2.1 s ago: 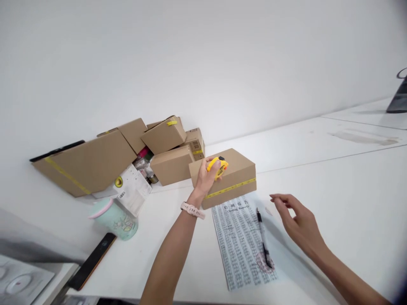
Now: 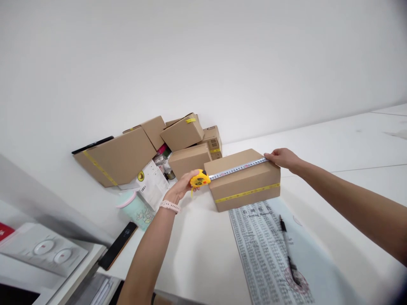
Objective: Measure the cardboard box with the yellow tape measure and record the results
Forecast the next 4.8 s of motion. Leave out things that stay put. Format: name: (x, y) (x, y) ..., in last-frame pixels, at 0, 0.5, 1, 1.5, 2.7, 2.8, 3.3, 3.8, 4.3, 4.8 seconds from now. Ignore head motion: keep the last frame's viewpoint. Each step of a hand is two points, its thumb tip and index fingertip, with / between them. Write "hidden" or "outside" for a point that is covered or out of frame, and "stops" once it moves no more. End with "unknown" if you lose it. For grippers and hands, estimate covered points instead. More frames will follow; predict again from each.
yellow tape measure: (200, 180) (251, 208) (260, 199) (261, 196) (230, 213) (218, 213) (209, 182) (262, 227) (268, 234) (272, 236)
cardboard box with yellow tape stripe: (243, 179) (243, 179) (243, 179) (243, 179) (243, 179) (243, 179) (252, 166) stops
left hand: (202, 173)/(206, 176) (244, 194)/(259, 202) (249, 186)/(265, 192) (251, 179)/(262, 187) (236, 211)/(225, 197) (225, 212)/(213, 200) (212, 178)/(209, 174) (271, 224)/(259, 208) (275, 230)/(268, 218) (283, 235)/(267, 215)
right hand: (263, 154)/(270, 158) (250, 139)/(245, 148) unknown

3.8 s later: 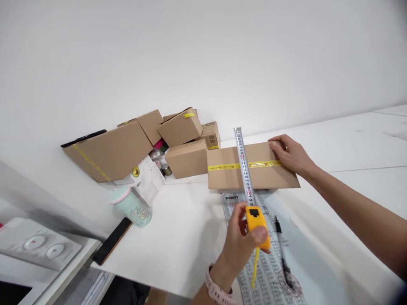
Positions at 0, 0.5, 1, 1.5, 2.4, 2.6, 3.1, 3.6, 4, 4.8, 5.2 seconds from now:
yellow tape measure: (257, 227) (263, 234) (266, 236) (258, 260) (268, 274) (260, 252) (231, 166) (228, 165) stops
cardboard box with yellow tape stripe: (252, 167) (250, 166) (249, 165) (247, 178) (244, 175) stops
black and clear pen: (283, 252) (283, 252) (283, 252) (283, 252) (283, 252) (283, 252) (312, 255) (316, 247) (318, 242) (321, 237) (318, 236)
left hand: (266, 226)/(255, 208) (270, 231)/(263, 217) (278, 237)/(262, 214) (273, 278)/(254, 239) outside/(254, 234) (273, 275)/(244, 217) (234, 171)/(234, 158) (281, 244)/(261, 205) (277, 241)/(260, 205) unknown
right hand: (272, 142)/(268, 142) (266, 146)/(248, 140) (262, 146)/(248, 140) (261, 172)/(260, 161) (296, 219)/(285, 217) (279, 229)/(274, 228) (304, 238)/(286, 231) unknown

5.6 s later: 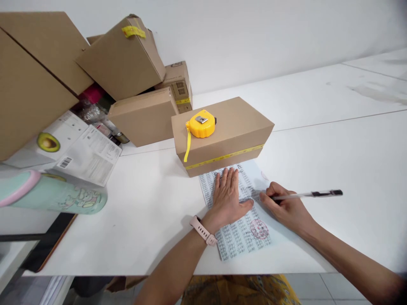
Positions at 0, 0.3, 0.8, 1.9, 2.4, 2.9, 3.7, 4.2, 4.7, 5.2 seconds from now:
yellow tape measure: (202, 124) (202, 124) (202, 124) (202, 124) (202, 124) (202, 124) (202, 124) (202, 124) (200, 124) (269, 184)
black and clear pen: (298, 196) (297, 195) (297, 194) (297, 192) (298, 192) (301, 191) (317, 196) (269, 209) stops
right hand: (260, 193)/(271, 202) (260, 193)/(272, 203) (261, 192)/(272, 202) (260, 192)/(274, 202) (261, 192)/(275, 201) (263, 191)/(276, 201) (269, 187)/(279, 195) (283, 192)/(261, 185) (283, 187)/(268, 177) (314, 179)/(283, 191)

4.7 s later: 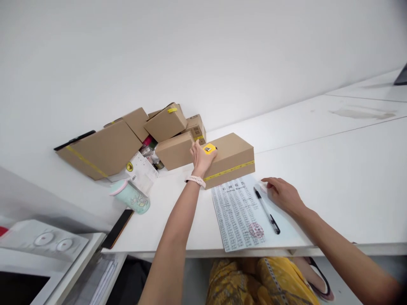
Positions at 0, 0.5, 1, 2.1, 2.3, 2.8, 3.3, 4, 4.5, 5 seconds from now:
yellow tape measure: (209, 150) (252, 181) (221, 180) (184, 163) (184, 163) (228, 207) (235, 173) (242, 175) (244, 177) (199, 190)
left hand: (216, 151)/(201, 140) (249, 170)/(244, 168) (224, 173)/(220, 169) (182, 154)/(186, 159) (181, 154)/(186, 160) (210, 187)/(224, 188) (219, 160)/(231, 165) (224, 160)/(234, 164) (224, 161)/(235, 166) (195, 181)/(195, 180)
right hand: (274, 189)/(262, 183) (275, 174)/(264, 186) (287, 164)/(286, 177) (234, 139)/(239, 147) (234, 139)/(241, 146) (221, 122)/(226, 131) (219, 136)/(217, 137) (215, 139)/(215, 140) (215, 138)/(215, 141) (253, 140)/(250, 137)

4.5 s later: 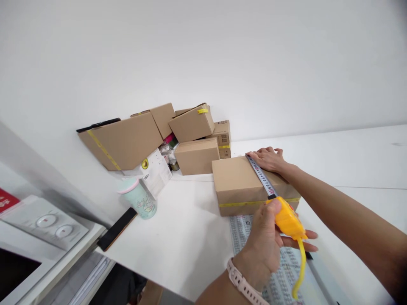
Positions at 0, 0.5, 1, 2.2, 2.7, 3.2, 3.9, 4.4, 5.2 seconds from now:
yellow tape measure: (287, 219) (220, 216) (226, 195) (282, 248) (282, 299) outside (250, 246) stops
cardboard box with yellow tape stripe: (254, 185) (254, 185) (261, 169) (260, 171) (256, 186) stops
black and clear pen: (319, 280) (319, 280) (319, 280) (319, 280) (319, 280) (319, 280) (347, 304) outside (379, 300)
left hand: (279, 199)/(290, 207) (220, 209)/(217, 203) (234, 189)/(227, 182) (297, 248)/(278, 225) outside/(277, 262) outside/(269, 274) (264, 271)/(264, 243) outside outside
right hand: (251, 152)/(247, 156) (313, 170)/(303, 162) (279, 144)/(277, 144) (276, 149)/(257, 146) (283, 190)/(274, 181) (344, 264)/(339, 277) (332, 268)/(311, 257) (310, 262)/(299, 255) (302, 268)/(315, 283)

